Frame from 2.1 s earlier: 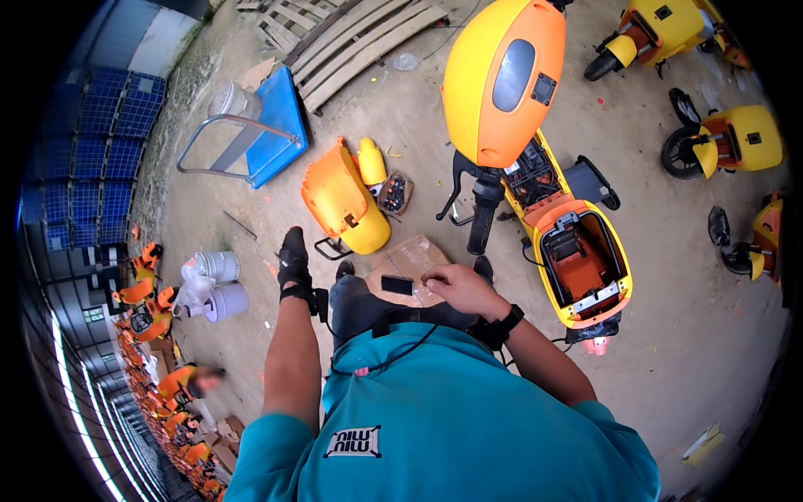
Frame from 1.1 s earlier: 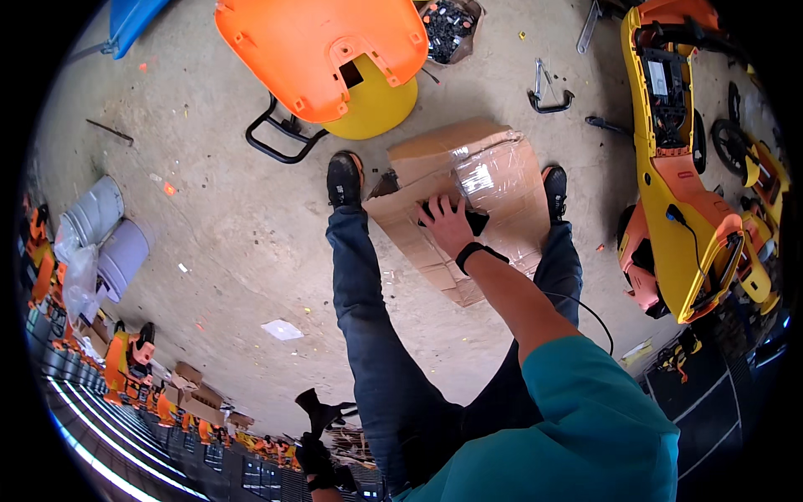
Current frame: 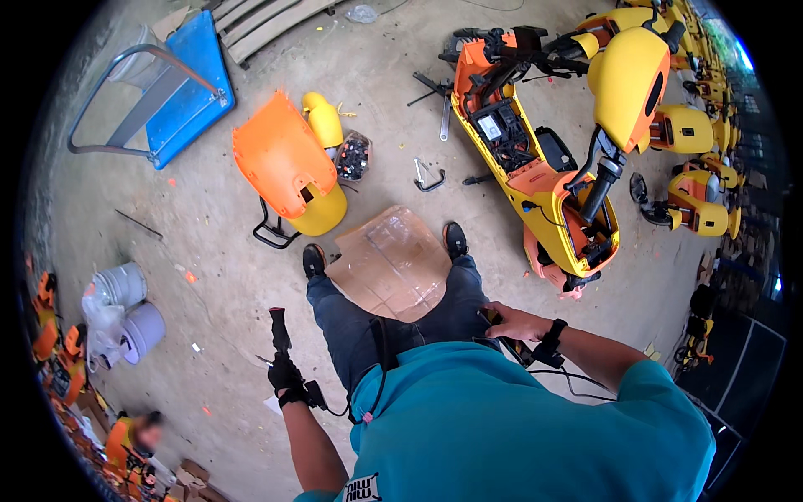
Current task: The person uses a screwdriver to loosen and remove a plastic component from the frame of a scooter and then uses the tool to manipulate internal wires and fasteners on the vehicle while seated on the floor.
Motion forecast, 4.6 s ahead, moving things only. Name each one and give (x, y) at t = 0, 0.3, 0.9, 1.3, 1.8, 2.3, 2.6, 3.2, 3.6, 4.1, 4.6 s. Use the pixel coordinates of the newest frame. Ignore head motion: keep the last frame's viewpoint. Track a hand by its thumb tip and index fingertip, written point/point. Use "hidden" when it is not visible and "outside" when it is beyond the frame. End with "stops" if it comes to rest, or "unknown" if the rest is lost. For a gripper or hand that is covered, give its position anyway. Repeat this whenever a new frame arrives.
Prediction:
black work glove with red cuff trim: (280, 331) (284, 301) (288, 306) (293, 321) (301, 319) (305, 321) (300, 321) (279, 249) (382, 196) (444, 165) (441, 115)
small metal socket wrench: (265, 360) (254, 332) (264, 334) (272, 338) (281, 341) (285, 348) (278, 340) (262, 265) (336, 164) (391, 134) (400, 84)
left hand: (278, 351)/(286, 360) (268, 323)/(277, 332) (288, 333)/(285, 331) (297, 335)/(294, 335) (303, 338)/(302, 338) (309, 342)/(308, 345) (301, 337)/(300, 339) (278, 264)/(282, 274) (357, 182)/(348, 192) (415, 142)/(406, 157) (420, 97)/(412, 107)
right hand: (487, 336)/(484, 307) (510, 357)/(501, 330) (487, 325)/(487, 308) (487, 326)/(490, 328) (495, 336)/(502, 319) (519, 328)/(511, 290) (498, 303)/(502, 281) (515, 262)/(517, 252) (527, 287)/(525, 289) (532, 269)/(527, 271) (530, 274)/(525, 276)

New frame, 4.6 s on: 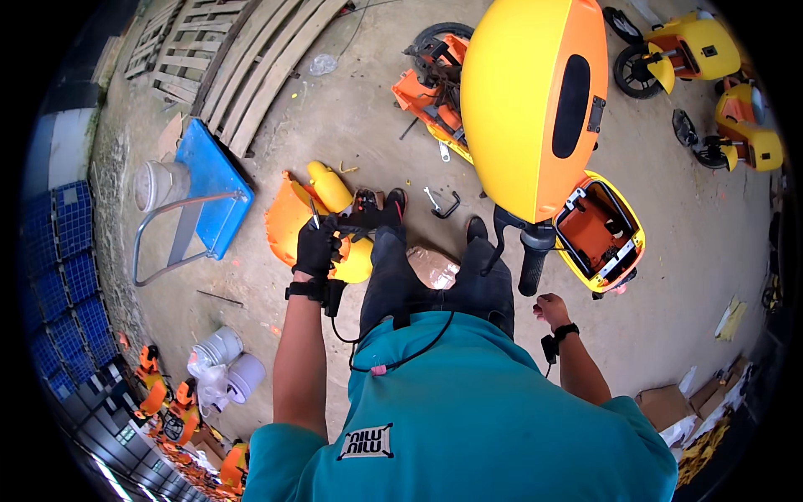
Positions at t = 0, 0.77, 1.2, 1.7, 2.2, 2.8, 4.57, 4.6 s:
black work glove with red cuff trim: (364, 218) (425, 180) (455, 207) (447, 178) (450, 179) (469, 178) stops
small metal socket wrench: (315, 216) (402, 174) (465, 180) (434, 147) (402, 162) (417, 181) (423, 198) (423, 197)
left hand: (336, 215)/(334, 228) (412, 179)/(412, 185) (460, 190)/(454, 189) (439, 165)/(445, 161) (420, 153)/(424, 158) (423, 159)/(432, 160) (425, 204)/(420, 202) (425, 204)/(420, 203)
right hand: (538, 300)/(536, 300) (471, 246)/(475, 245) (487, 206)/(494, 200) (444, 192)/(448, 182) (469, 178)/(470, 173) (482, 175)/(481, 172) stops

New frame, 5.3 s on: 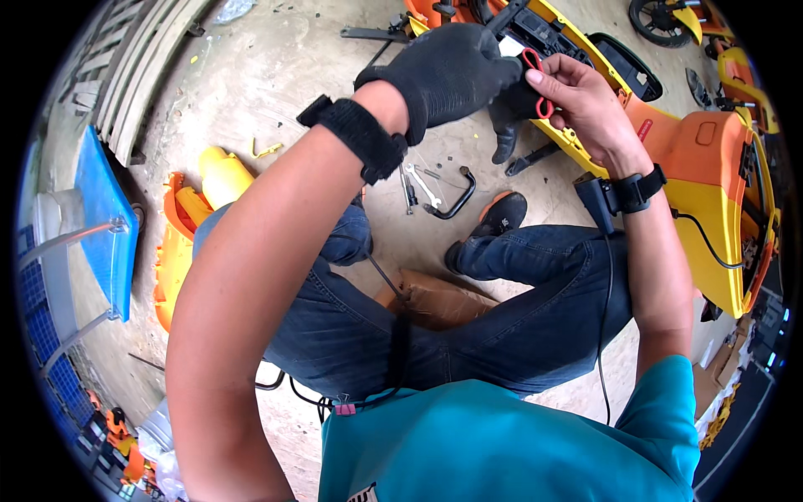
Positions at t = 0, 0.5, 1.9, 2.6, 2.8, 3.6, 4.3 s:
black work glove with red cuff trim: (514, 103) (494, 119) (509, 66) (538, 49) (535, 66) (526, 108) (479, 77)
left hand: (509, 71)/(491, 70) (503, 87)/(495, 90) (534, 126)/(534, 102) (545, 145)/(538, 138) (551, 155)/(544, 152) (505, 122)/(511, 109) (539, 118)/(534, 109)
right hand: (533, 74)/(535, 84) (515, 73)/(508, 84) (507, 84)/(496, 79) (531, 47)/(521, 43) (520, 58)/(505, 56) (491, 141)/(492, 139) (494, 137)/(488, 126)

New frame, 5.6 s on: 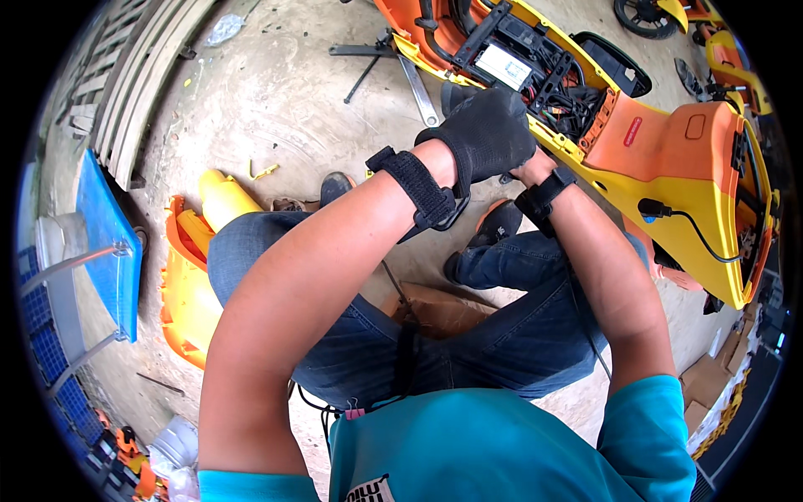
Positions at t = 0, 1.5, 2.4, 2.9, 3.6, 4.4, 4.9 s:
black work glove with red cuff trim: (459, 100) (514, 99) (544, 83) (544, 80) hidden hidden hidden
left hand: (518, 132)/(512, 128) (505, 158)/(495, 157) (522, 118)/(520, 117) (535, 134)/(534, 139) (531, 149)/(532, 121) (523, 169)/(510, 157) (518, 159)/(521, 146)
right hand: (469, 151)/(456, 125) (478, 71)/(503, 60) (520, 49)/(521, 46) (510, 43)/(510, 27) (453, 148)/(456, 112) (443, 168)/(444, 137) (447, 176)/(447, 146)

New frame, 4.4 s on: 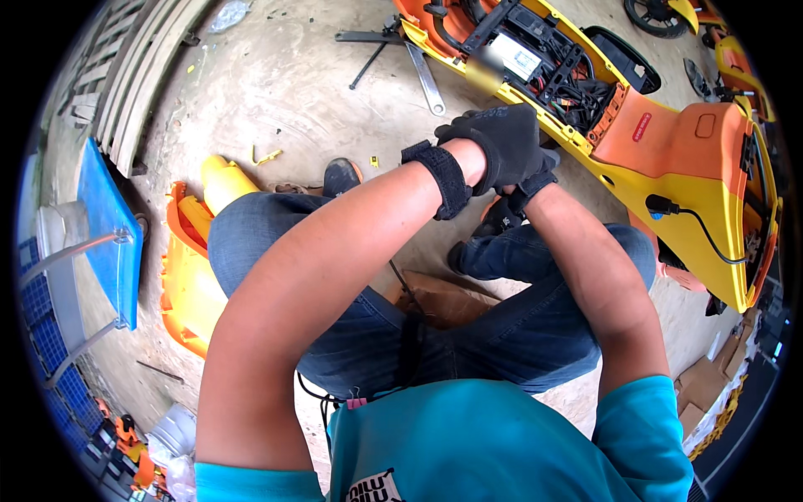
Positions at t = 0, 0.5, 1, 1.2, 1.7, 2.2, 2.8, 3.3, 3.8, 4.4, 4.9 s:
curved black metal bracket: hidden hidden hidden hidden hidden (468, 201) (455, 218) (453, 43) (462, 41) (448, 31) (446, 25)
left hand: (535, 159)/(523, 146) (531, 148)/(535, 136) (538, 161)/(541, 153) (522, 150)/(527, 137) (541, 169)/(535, 152) (492, 25)/(473, 12) (370, 9)/(349, 9) (402, 22)/(390, 29) (457, 7)/(436, 15) (440, 6)/(431, 14) outside/(428, 5)
right hand: (453, 155)/(455, 124) (457, 163)/(458, 133) (459, 144)/(462, 118) (473, 145)/(477, 120) (480, 148)/(486, 123) (487, 179)/(496, 176) (466, 188)/(467, 183) (509, 52)/(500, 60) (496, 36)/(490, 57) (491, 18)/(489, 27) (479, 33)/(480, 37)

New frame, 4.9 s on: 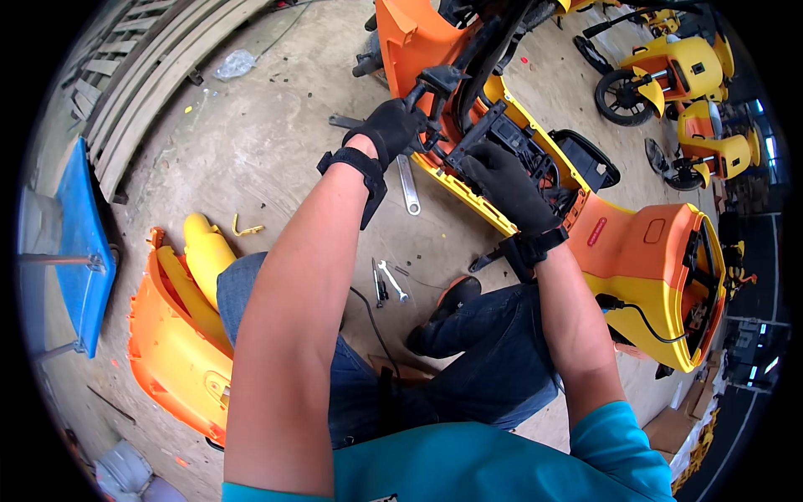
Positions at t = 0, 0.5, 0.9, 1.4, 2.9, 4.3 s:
left hand: (427, 118)/(425, 121) (426, 108)/(420, 119) (415, 107)/(408, 113) (417, 106)/(410, 113) (425, 151)/(410, 154) (419, 133)/(406, 137)
right hand: (466, 161)/(465, 161) (465, 170)/(468, 166) (462, 177)/(467, 170) (460, 178)/(466, 171) (445, 174)/(447, 170) (438, 184)/(447, 178)

